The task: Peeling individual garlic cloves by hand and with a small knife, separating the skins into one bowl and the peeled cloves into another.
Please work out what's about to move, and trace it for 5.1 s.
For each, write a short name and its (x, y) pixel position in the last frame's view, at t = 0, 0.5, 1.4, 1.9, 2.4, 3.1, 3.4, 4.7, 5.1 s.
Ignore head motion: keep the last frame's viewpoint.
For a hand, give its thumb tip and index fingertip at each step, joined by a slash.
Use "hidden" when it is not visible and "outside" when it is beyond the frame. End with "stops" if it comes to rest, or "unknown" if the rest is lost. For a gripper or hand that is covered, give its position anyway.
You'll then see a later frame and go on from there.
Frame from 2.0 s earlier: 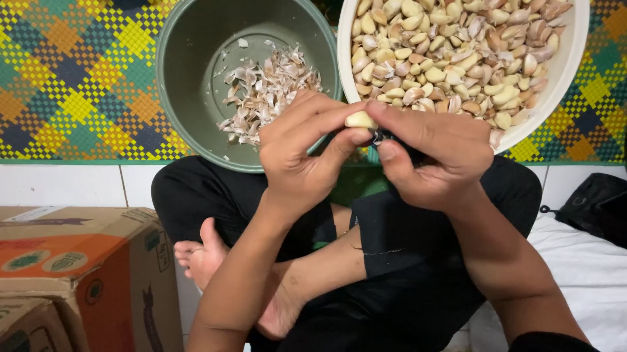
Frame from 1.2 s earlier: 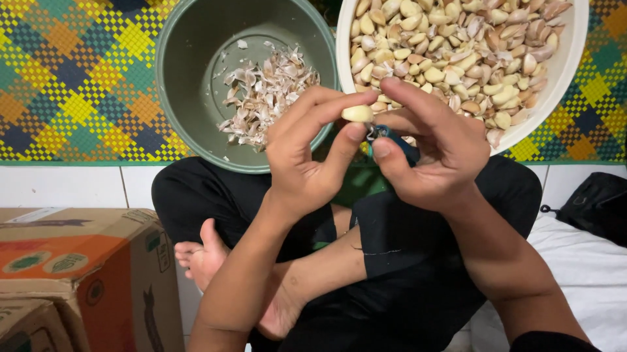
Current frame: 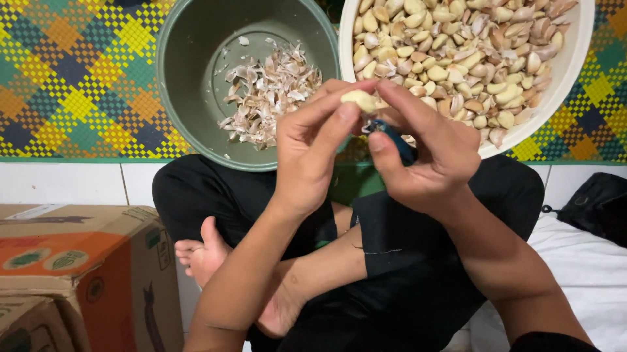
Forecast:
small blue-handled knife: (390, 137) (379, 125) (397, 131) (400, 130) (407, 87) (443, 97) (447, 100) (393, 117) (386, 124)
pale yellow garlic clove: (359, 100) (361, 107) (352, 96) (347, 92) (343, 83) (373, 96) (371, 92) (375, 104) (374, 98)
left hand: (353, 109)/(372, 85) (363, 114)/(376, 86) (348, 106)/(357, 72) (343, 100)/(356, 75) (339, 93)/(348, 66) (368, 107)/(379, 80) (364, 107)/(371, 81) (370, 125)/(371, 101) (366, 118)/(370, 94)
right hand: (374, 128)/(391, 88) (381, 119)/(383, 102) (410, 95)/(371, 68) (439, 75)/(352, 81) (387, 94)/(369, 82) (390, 94)/(394, 84) (393, 98)/(401, 70) (389, 122)/(384, 79) (386, 126)/(383, 71)

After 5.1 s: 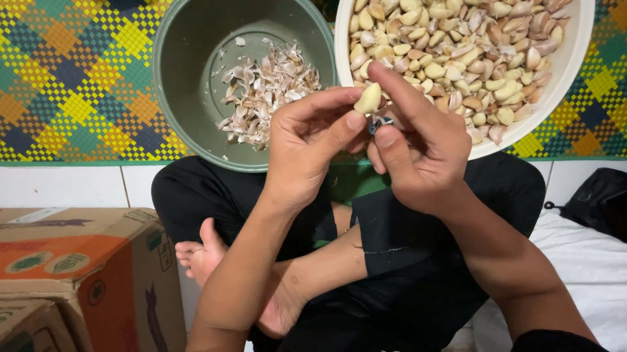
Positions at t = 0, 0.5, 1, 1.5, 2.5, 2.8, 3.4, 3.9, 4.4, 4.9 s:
small blue-handled knife: (380, 125) (391, 129) (402, 95) (420, 115) (438, 128) (439, 119) (383, 109) (415, 121) (414, 114) (417, 89)
pale yellow garlic clove: (368, 99) (372, 100) (343, 81) (353, 86) (374, 122) (372, 113) (349, 114) (360, 100) (365, 103) (347, 101)
left hand: (360, 119)/(364, 95) (355, 115)/(368, 96) (326, 96)/(354, 82) (331, 95)/(360, 92) (370, 137)/(331, 77) (370, 127)/(332, 68) (333, 119)/(301, 55) (358, 114)/(344, 76) (358, 114)/(357, 76) (333, 106)/(309, 40)
right hand: (380, 127)/(376, 72) (397, 113)/(373, 74) (394, 101)/(372, 91) (371, 111)/(391, 85) (391, 134)/(396, 111) (392, 104)/(390, 107) (340, 102)/(362, 122) (373, 96)/(371, 102) (372, 99)/(365, 102) (380, 85)/(364, 91)

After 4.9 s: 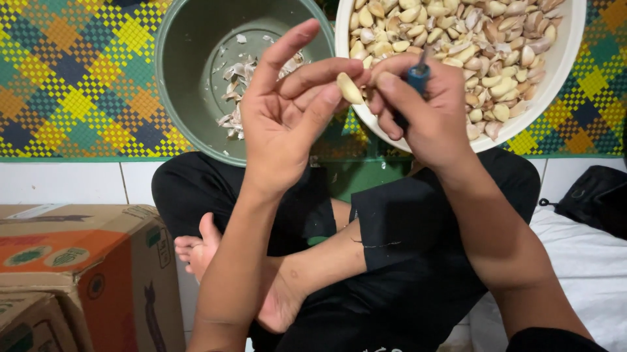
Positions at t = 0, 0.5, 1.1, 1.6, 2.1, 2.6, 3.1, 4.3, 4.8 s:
small blue-handled knife: (416, 78) (380, 96) (319, 123) (299, 134) (311, 132) (424, 62) (442, 83) (343, 110) (345, 121)
left hand: (336, 93)/(313, 29) outside (320, 116)/(312, 104) (301, 120)/(291, 110) (206, 62)/(250, 101) (248, 82)/(255, 54) (252, 67)/(246, 55) (297, 76)/(303, 55) (298, 81)/(305, 58)
right hand: (381, 74)/(365, 81) (349, 77)/(376, 115) (313, 132)/(291, 103) (295, 145)/(288, 110) (304, 142)/(304, 104) (404, 61)/outside (396, 109)/(427, 95) (325, 109)/(326, 62) (316, 108)/(308, 79)

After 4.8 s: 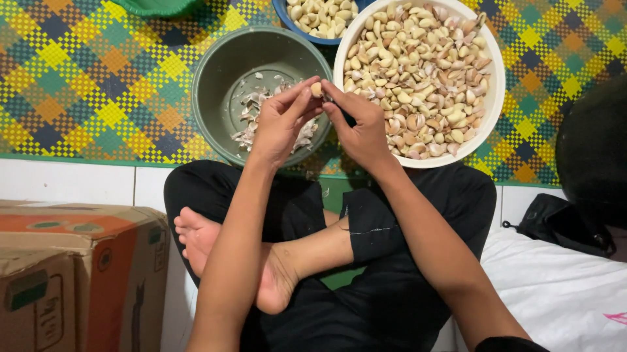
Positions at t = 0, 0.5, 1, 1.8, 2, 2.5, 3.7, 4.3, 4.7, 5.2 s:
right hand: (324, 104)/(320, 82) (321, 107)/(323, 77) (316, 111)/(321, 87) (349, 78)/(340, 77) (347, 81)/(343, 72) (317, 103)/(326, 85) (331, 92)/(328, 82) (321, 102)/(337, 69) (322, 102)/(316, 76) (318, 105)/(317, 79)

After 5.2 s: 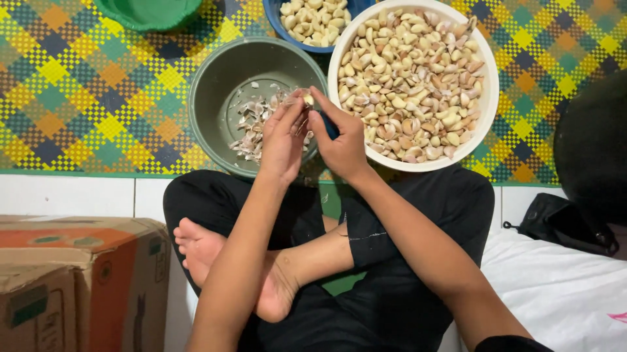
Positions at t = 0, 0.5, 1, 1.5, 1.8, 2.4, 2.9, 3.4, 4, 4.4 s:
small blue-handled knife: (328, 124) (329, 124) (333, 125) (338, 123) (340, 122) (338, 124) (344, 119) (345, 119) (343, 116) (346, 113)
left hand: (300, 101)/(302, 92) (301, 99)/(305, 101) (299, 101)/(301, 99) (305, 99)/(301, 87) (311, 99)/(308, 83) (307, 97)/(305, 84) (315, 104)/(310, 89) (314, 102)/(308, 85) (315, 106)/(301, 81) (321, 105)/(310, 90)
right hand: (311, 114)/(309, 89) (313, 112)/(311, 91) (311, 111)/(305, 97) (325, 105)/(313, 93) (339, 95)/(323, 86) (320, 116)/(328, 75) (320, 104)/(314, 90) (326, 106)/(325, 73) (323, 104)/(317, 84) (328, 102)/(323, 80)

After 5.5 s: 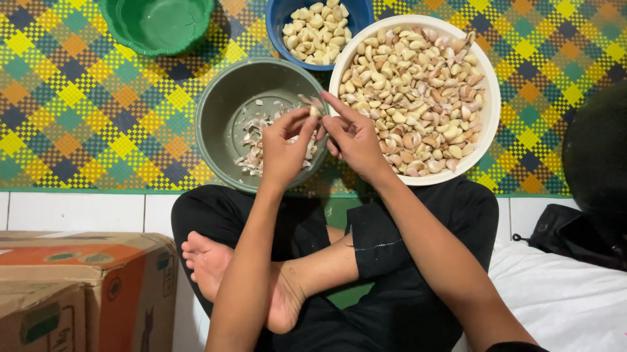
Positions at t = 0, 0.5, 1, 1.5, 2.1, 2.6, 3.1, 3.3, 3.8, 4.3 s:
small blue-handled knife: (333, 142) (336, 135) (341, 136) (340, 132) (340, 128) (342, 131) (334, 146) (333, 149) (324, 146) (317, 143)
small tan garlic clove: (315, 111) (307, 111) (310, 113) (315, 117) (312, 116) (310, 111) (304, 111) (300, 111) (295, 110) (290, 107)
left hand: (316, 117)/(315, 106) (304, 110)/(315, 107) (305, 113)/(316, 112) (318, 121)/(322, 112) (308, 121)/(310, 111) (320, 125)/(308, 102) (306, 111)/(308, 101) (299, 111)/(300, 99) (297, 114)/(292, 95) (289, 113)/(285, 96)
right hand: (326, 118)/(321, 93) (315, 127)/(309, 108) (316, 124)/(310, 111) (335, 112)/(328, 97) (319, 124)/(317, 95) (320, 119)/(314, 104) (323, 121)/(317, 107) (321, 122)/(315, 110) (328, 115)/(324, 96) (298, 142)/(298, 135)

